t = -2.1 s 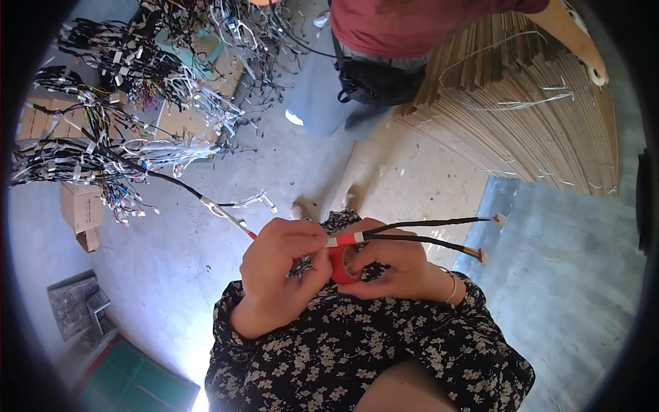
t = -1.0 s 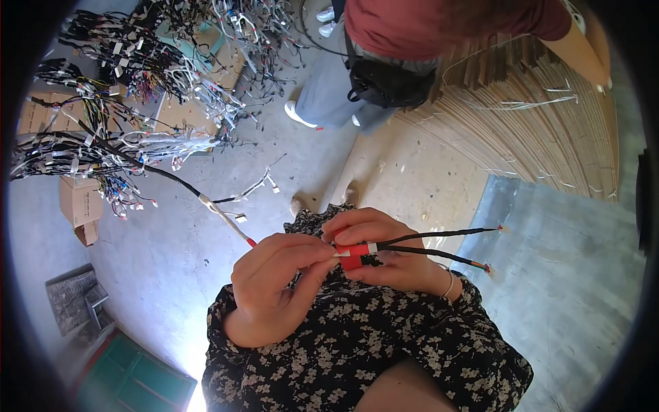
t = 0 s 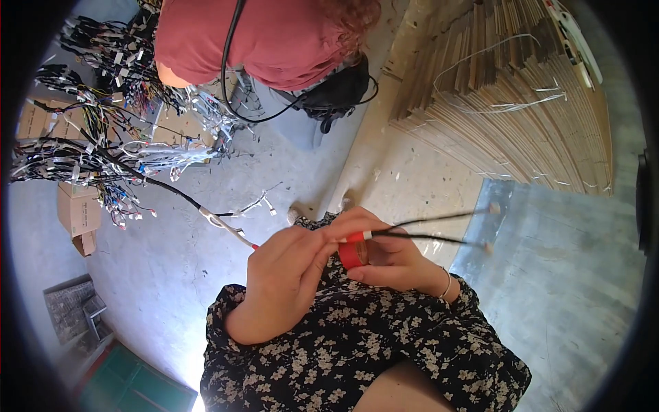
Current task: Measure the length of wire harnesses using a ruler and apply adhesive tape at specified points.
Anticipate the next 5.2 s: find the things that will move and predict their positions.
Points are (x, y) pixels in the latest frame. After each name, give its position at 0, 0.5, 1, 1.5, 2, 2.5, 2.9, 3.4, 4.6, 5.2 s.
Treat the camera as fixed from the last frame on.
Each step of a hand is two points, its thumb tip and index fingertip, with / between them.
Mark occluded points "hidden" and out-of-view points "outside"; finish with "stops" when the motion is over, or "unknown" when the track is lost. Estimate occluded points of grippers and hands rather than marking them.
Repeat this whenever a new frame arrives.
black and white wire harness with red tape: (243, 238) (249, 233) (237, 237) (244, 232) (239, 223) (240, 220) (244, 202) (248, 176) (289, 165) (261, 219)
red tape roll: (353, 253) (343, 260) (342, 237) (338, 252) (312, 206) (340, 223) (350, 198) hidden (584, 81) (584, 81)
white tape roll: hidden hidden hidden hidden hidden hidden hidden (588, 56) (504, 79) (362, 216)
left hand: (328, 249)/(331, 232) (315, 241)/(325, 224) (329, 256)/(329, 250) (322, 236)/(321, 229) (307, 221)/(307, 212) (322, 230)/(322, 222) (311, 193)/(310, 190) (299, 157)/(300, 148) (363, 164)/(349, 148) (352, 234)/(341, 217)
right hand: (350, 278)/(332, 233) (365, 281)/(343, 231) (335, 270)/(334, 197) (323, 268)/(345, 220) (368, 288)/(326, 237) (320, 239)/(322, 205) (324, 199)/(321, 204) (499, 110)/(497, 107) (511, 96)/(506, 80) (372, 248)/(374, 228)

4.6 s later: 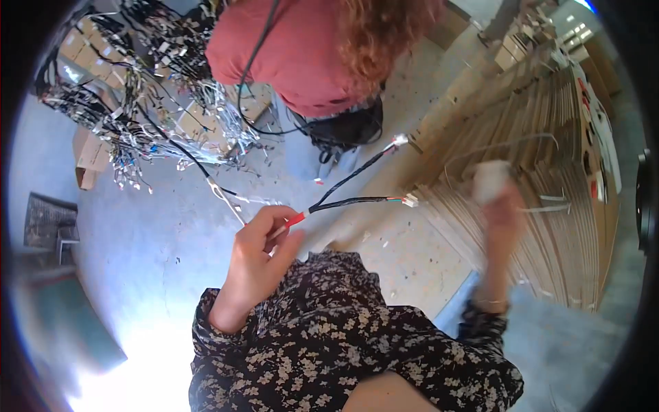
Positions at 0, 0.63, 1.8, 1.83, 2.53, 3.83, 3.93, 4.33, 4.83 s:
black and white wire harness with red tape: (237, 214) (202, 248) (189, 257) (189, 258) (182, 261) (173, 254) (173, 255) (178, 251) (193, 245)
white tape roll: (491, 181) (289, 277) (275, 285) (274, 285) (269, 308) (265, 316) (265, 315) (266, 311) (272, 294)
left hand: (301, 235)/(294, 217) (266, 289)/(260, 272) (241, 305)/(245, 293) (241, 305)/(245, 291) (236, 301)/(245, 289) (232, 292)/(249, 288) (232, 291)/(249, 289) (241, 294)/(251, 288) (255, 278)/(257, 270)
right hand: (497, 200)/(498, 181) (287, 307)/(292, 292) (266, 313)/(285, 302) (265, 314)/(284, 301) (260, 329)/(259, 283) (264, 332)/(257, 281) (264, 332)/(252, 282) (262, 326)/(252, 287) (264, 310)/(268, 268)

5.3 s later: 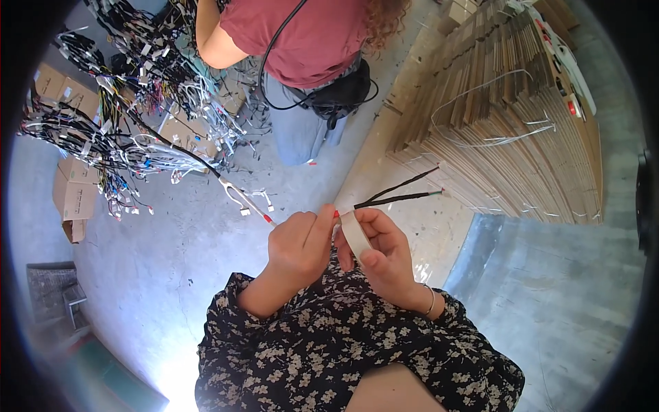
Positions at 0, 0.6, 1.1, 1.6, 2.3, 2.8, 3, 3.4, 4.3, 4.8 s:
black and white wire harness with red tape: (257, 209) (254, 223) (258, 214) (258, 209) (244, 215) (255, 205) (256, 202) (253, 202) (262, 196) (324, 194)
white tape roll: (356, 236) (350, 231) (349, 243) (360, 243) (344, 219) (344, 221) (345, 217) (346, 209) (515, 158) (329, 187)
left hand: (325, 224)/(329, 208) (334, 247)/(333, 239) (331, 234)/(331, 224) (331, 227)/(332, 214) (316, 230)/(331, 231) (325, 218)/(327, 213) (325, 214)/(327, 209) (328, 211)/(331, 199) (318, 199)/(315, 197) (387, 221)/(386, 218)
right hand: (358, 256)/(349, 216) (343, 262)/(340, 202) (340, 269)/(347, 222) (374, 273)/(350, 222) (335, 242)/(326, 199) (333, 233)/(336, 206) (338, 226)/(340, 204) (344, 209)/(342, 197) (520, 146)/(513, 147) (301, 182)/(285, 192)

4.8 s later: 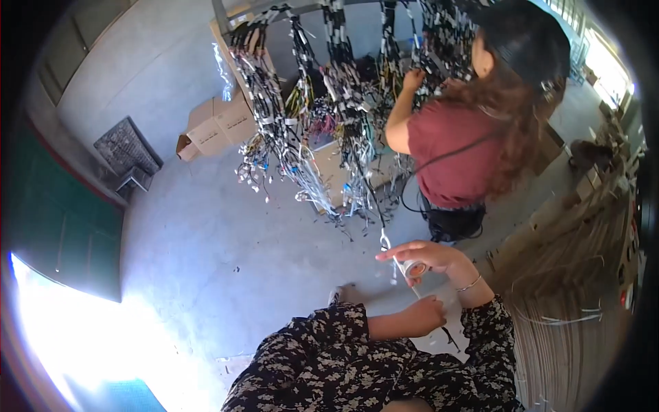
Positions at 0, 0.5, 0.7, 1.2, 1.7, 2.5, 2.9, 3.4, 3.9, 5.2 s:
black and white wire harness with red tape: (406, 276) (387, 218) (375, 216) (362, 206) (362, 199) hidden hidden hidden hidden hidden
white tape roll: (414, 270) (370, 223) (353, 216) hidden hidden hidden (317, 124) (261, 91) (272, 100) (367, 213)
wire harness with label and blue connector: hidden hidden hidden (268, 65) (292, 88) (302, 103) (327, 138) (306, 127) (324, 145) (352, 187)
left hand: (430, 327)/(430, 325) (254, 105)/(231, 97) (284, 76)/(265, 63) (272, 48)/(269, 43) (291, 85)/(300, 67) (291, 110)/(304, 92) (269, 174)/(258, 172) (271, 153)/(279, 138) (323, 213)/(335, 204) (351, 210)/(362, 203)
right hand: (401, 254)/(386, 256) (376, 231)/(380, 227) (360, 232)/(368, 226) (349, 224)/(364, 210) (352, 212)/(365, 202) (304, 157)/(294, 155) (335, 135)/(327, 138) (312, 151)/(302, 160) (314, 167)/(307, 158) (376, 245)/(358, 249)

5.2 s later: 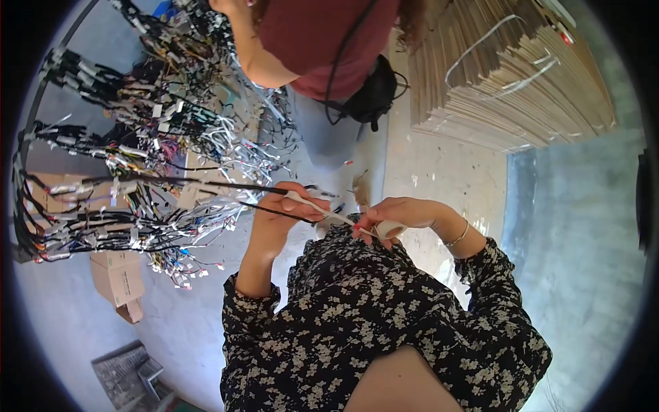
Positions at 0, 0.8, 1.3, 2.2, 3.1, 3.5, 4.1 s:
white tape roll: (389, 230) (556, 51) (562, 37) (568, 13) (568, 13) hidden hidden
wire harness with label and blue connector: (278, 192) (297, 195) (313, 168) (314, 171) (310, 133) (300, 149) (291, 204)
steel ruler: hidden hidden outside outside hidden hidden (393, 162)
left hand: (308, 211)/(307, 192) (291, 196)/(286, 194) (268, 181)/(265, 180) (271, 177)/(263, 178) (311, 133)/(310, 139) (326, 138)/(315, 137) (344, 193)/(324, 194)
right hand: (372, 208)/(359, 227) (543, 46)/(547, 49) (542, 12)/(548, 18) (542, 12)/(542, 13) unknown

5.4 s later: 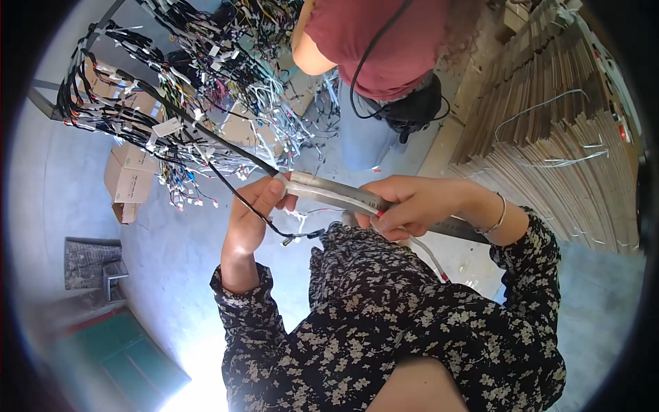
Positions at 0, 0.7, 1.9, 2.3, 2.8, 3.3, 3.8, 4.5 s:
wire harness with label and blue connector: (278, 177) (272, 178) (272, 177) (270, 172) (303, 159) (321, 158) (308, 156) (301, 155)
steel ruler: (383, 204) (383, 221) (386, 207) (395, 203) (404, 208) (400, 223) (390, 220) (385, 219)
left hand: (278, 180)/(298, 189) (256, 166)/(294, 177) (279, 172)/(299, 194) (259, 167)/(271, 184) (251, 155)/(265, 160) (240, 150)/(255, 159) (233, 150)/(250, 154) (233, 151)/(246, 158)
right hand: (386, 230)/(368, 228) (362, 234)/(357, 248) (382, 222)/(378, 236) (413, 222)/(406, 236) (453, 226)/(441, 231) (455, 241)/(441, 240) (448, 239)/(431, 236) (438, 231)/(434, 246)

